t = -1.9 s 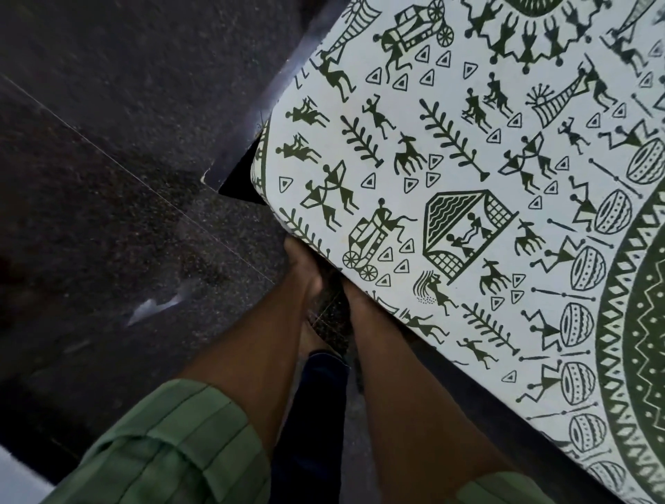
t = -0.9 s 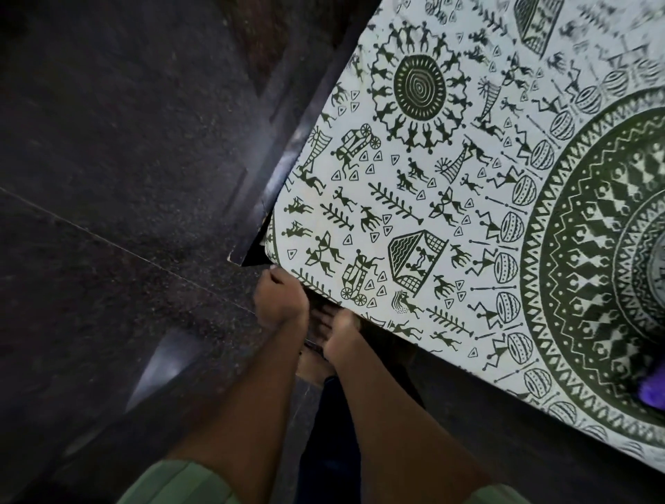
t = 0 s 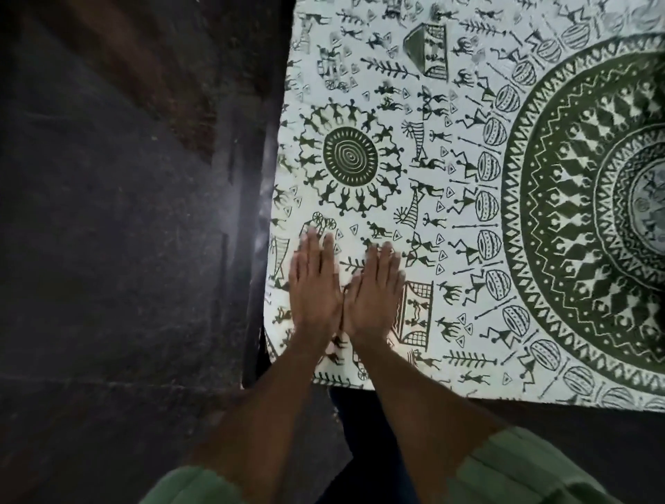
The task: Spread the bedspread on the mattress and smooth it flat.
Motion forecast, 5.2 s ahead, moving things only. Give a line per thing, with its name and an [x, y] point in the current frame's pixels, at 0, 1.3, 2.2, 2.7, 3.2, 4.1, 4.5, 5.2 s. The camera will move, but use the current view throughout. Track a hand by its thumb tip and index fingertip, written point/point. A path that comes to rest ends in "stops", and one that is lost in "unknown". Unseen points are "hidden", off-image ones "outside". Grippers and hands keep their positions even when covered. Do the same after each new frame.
green and white patterned bedspread: [478, 208] [451, 133] [460, 48] outside outside outside [530, 2] outside
left hand: [344, 264]/[328, 234] [366, 161]/[388, 141] [364, 64]/[390, 55] outside outside [432, 16]/[455, 33] outside outside
right hand: [360, 273]/[380, 247] [370, 187]/[406, 195] [359, 66]/[389, 80] [370, 40]/[400, 60] outside/[394, 10] [444, 42]/[466, 68] outside/[495, 31] outside

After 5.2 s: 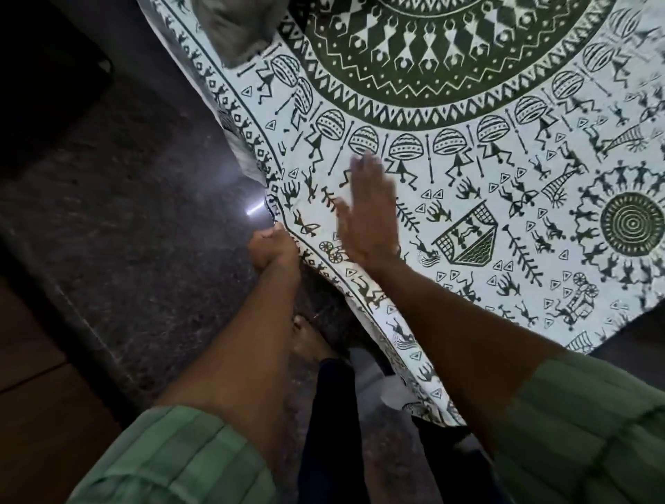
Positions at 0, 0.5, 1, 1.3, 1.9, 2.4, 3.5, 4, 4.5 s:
green and white patterned bedspread: [436, 156] [475, 126] [518, 97] [492, 101] [467, 132] [479, 104] [488, 103] [460, 112] [429, 93]
left hand: [275, 226]/[278, 233] [363, 188]/[363, 155] [499, 129]/[507, 100] [523, 82]/[538, 40] [629, 30]/[653, 9] outside [396, 54]/[404, 29] [268, 65]/[254, 45] [207, 44]/[196, 50]
right hand: [342, 199]/[359, 163] [379, 175]/[397, 139] [476, 123]/[505, 81] [589, 55]/[617, 35] [602, 42]/[652, 19] [609, 31]/[663, 16] [411, 50]/[433, 21] [295, 90]/[316, 58] [247, 85]/[274, 49]

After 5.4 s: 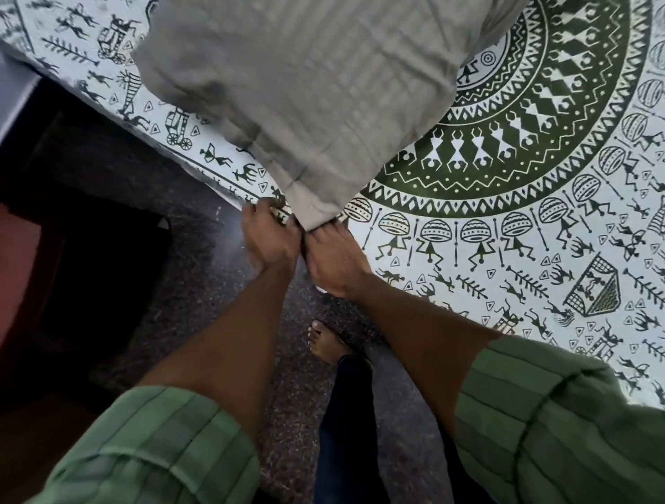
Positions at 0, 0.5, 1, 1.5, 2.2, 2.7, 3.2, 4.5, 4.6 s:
green and white patterned bedspread: [468, 187] [471, 170] [482, 162] [480, 166] [516, 123] stops
gray striped pillow: [317, 78] [317, 78] [317, 78] [317, 78] outside [398, 16] outside outside outside
purple dotted pillow: outside outside outside outside outside outside outside [581, 109] [632, 69]
left hand: [290, 220]/[283, 210] [266, 203]/[259, 192] [228, 192]/[218, 188] [120, 93]/[132, 100] outside outside outside outside outside
right hand: [309, 252]/[310, 233] [268, 213]/[271, 199] [263, 206]/[267, 162] [225, 162]/[221, 150] outside outside/[507, 3] outside outside outside

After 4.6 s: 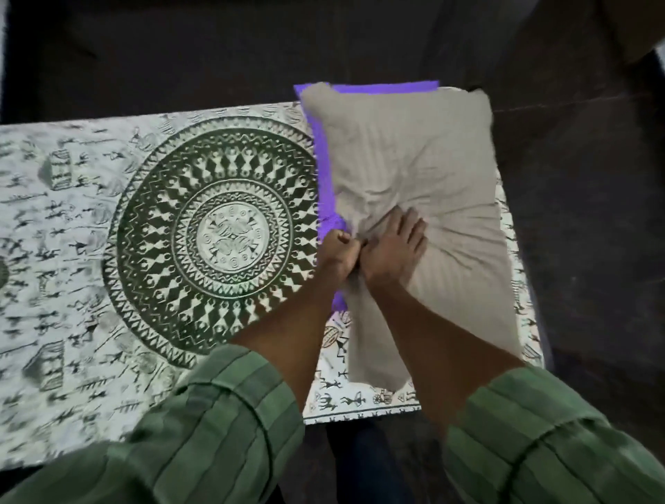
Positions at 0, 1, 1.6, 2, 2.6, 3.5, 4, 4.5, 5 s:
green and white patterned bedspread: [231, 239] [161, 303] [186, 280] [180, 272] [225, 242] [218, 235] [216, 229] [177, 229] [157, 237]
gray striped pillow: [421, 218] [369, 295] [369, 295] [369, 295] [369, 295] hidden hidden hidden hidden
purple dotted pillow: [327, 197] [444, 178] [444, 178] [444, 178] [444, 178] [444, 178] [444, 178] [444, 178] hidden
left hand: [357, 238]/[352, 247] [153, 337]/[149, 332] [160, 297]/[155, 295] [154, 304]/[146, 296] [197, 226]/[190, 207] [213, 172]/[207, 152] [172, 146]/[152, 130] [159, 168]/[150, 146] [81, 163]/[78, 154]
right hand: [370, 243]/[397, 213] [187, 339]/[195, 315] [196, 307]/[209, 279] [179, 275]/[190, 249] [247, 212]/[261, 192] [208, 180]/[215, 160] [216, 153]/[246, 132] [168, 160]/[184, 141] [128, 174]/[139, 148]

